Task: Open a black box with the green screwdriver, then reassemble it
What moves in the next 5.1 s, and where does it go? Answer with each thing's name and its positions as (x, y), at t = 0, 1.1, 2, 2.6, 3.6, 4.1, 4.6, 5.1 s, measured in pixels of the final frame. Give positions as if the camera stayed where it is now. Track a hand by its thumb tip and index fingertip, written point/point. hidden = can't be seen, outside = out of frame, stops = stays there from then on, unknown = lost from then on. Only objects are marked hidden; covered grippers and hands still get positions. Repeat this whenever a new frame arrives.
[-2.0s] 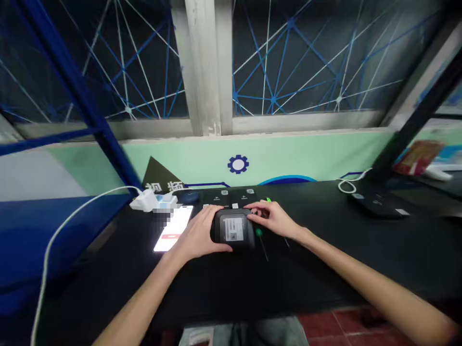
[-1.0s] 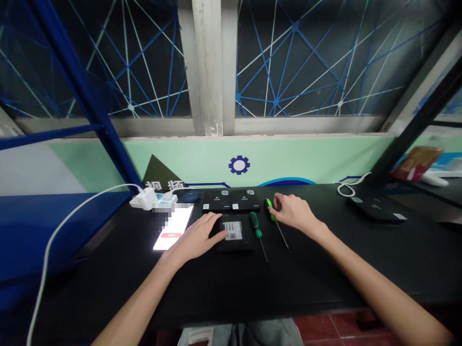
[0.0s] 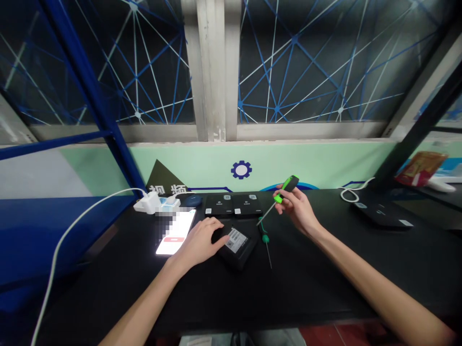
bright green and black screwdriver: (284, 191) (246, 193) (246, 195) (251, 196) (248, 195) (251, 196) (254, 196) (256, 197)
left hand: (228, 236)/(227, 229) (224, 225)/(221, 232) (227, 230)/(224, 228) (226, 228)/(226, 226) (232, 230)/(226, 227) (228, 226)/(226, 229) stops
right hand: (280, 191)/(278, 187) (241, 206)/(240, 202) (242, 213)/(241, 214) (243, 215)/(248, 216) (244, 214)/(249, 212) (248, 213)/(246, 213) (245, 218)/(248, 220) (247, 217)/(249, 222)

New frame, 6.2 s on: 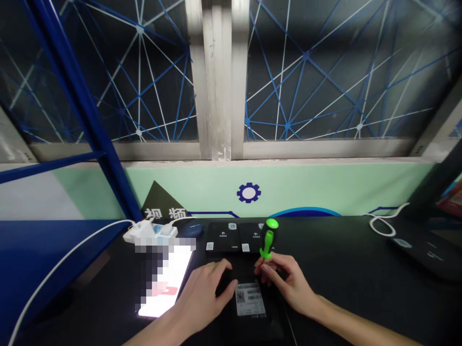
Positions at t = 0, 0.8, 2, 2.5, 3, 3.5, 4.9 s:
bright green and black screwdriver: (269, 240) (266, 236) (266, 243) (270, 238) (301, 242) (315, 277) (301, 280)
left hand: (234, 280)/(231, 274) (234, 281)/(232, 274) (234, 280)/(233, 273) (235, 281)/(233, 273) (235, 280)/(232, 272) (233, 280)/(232, 274) (229, 274)/(236, 254)
right hand: (262, 267)/(257, 271) (262, 266)/(258, 268) (260, 271)/(262, 270) (265, 266)/(259, 267) (276, 260)/(269, 267) (287, 250)/(272, 266) (267, 265)/(273, 277)

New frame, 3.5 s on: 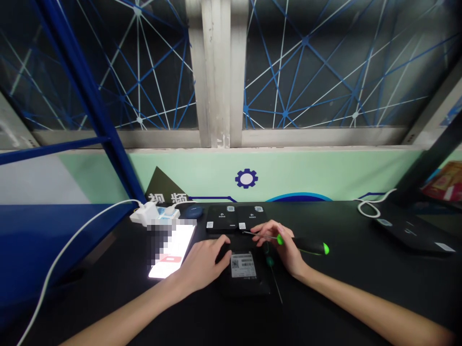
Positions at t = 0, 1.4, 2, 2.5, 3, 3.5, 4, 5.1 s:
black box with white label: (243, 268) (240, 263) (240, 264) (240, 264) (241, 263) (236, 280) (236, 268) (238, 268)
bright green and black screwdriver: (300, 244) (289, 248) (287, 252) (284, 253) (291, 244) (294, 239) (293, 227) (259, 214)
left hand: (230, 251)/(229, 247) (227, 246)/(233, 231) (227, 246)/(231, 234) (228, 246)/(233, 235) (230, 247)/(227, 236) (228, 252)/(228, 249) (222, 246)/(223, 243) (224, 245)/(223, 245)
right hand: (278, 224)/(264, 238) (260, 237)/(265, 248) (257, 241)/(261, 249) (256, 246)/(261, 253) (263, 234)/(266, 245) (266, 227)/(269, 241) (267, 220)/(276, 241) (248, 238)/(247, 239)

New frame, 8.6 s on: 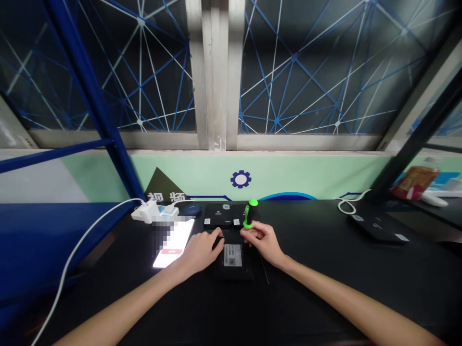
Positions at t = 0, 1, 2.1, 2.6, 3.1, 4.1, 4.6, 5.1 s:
bright green and black screwdriver: (250, 216) (252, 213) (252, 213) (252, 211) (253, 213) (263, 204) (274, 230) (272, 232)
left hand: (223, 238)/(221, 239) (223, 238)/(221, 239) (223, 239)/(221, 239) (223, 239)/(221, 240) (224, 239)/(221, 239) (223, 240)/(221, 240) (223, 239)/(224, 228) (224, 239)/(228, 236)
right hand: (242, 233)/(244, 235) (244, 230)/(247, 234) (244, 230)/(242, 232) (245, 228)/(243, 231) (246, 227)/(248, 231) (254, 219)/(250, 221) (255, 219)/(254, 236) (251, 224)/(252, 241)

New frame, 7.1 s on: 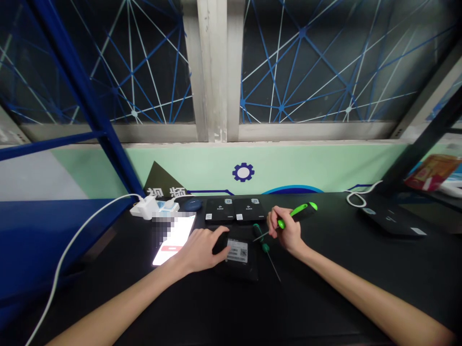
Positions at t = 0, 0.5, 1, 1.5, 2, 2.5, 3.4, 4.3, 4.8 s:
bright green and black screwdriver: (296, 214) (288, 213) (252, 208) (251, 213) (257, 210) (255, 211) (261, 207) (259, 209) (253, 207)
left hand: (229, 246)/(228, 232) (231, 244)/(224, 236) (226, 235)/(215, 246) (226, 237)/(215, 248) (225, 234)/(214, 247) (228, 237)/(215, 246) stops
right hand: (274, 207)/(276, 229) (267, 207)/(270, 229) (236, 211)/(252, 234) (241, 239)/(250, 234) (249, 232)/(251, 232) (250, 230)/(245, 231) (251, 228)/(254, 228) (251, 228)/(247, 229) (252, 228)/(244, 226)

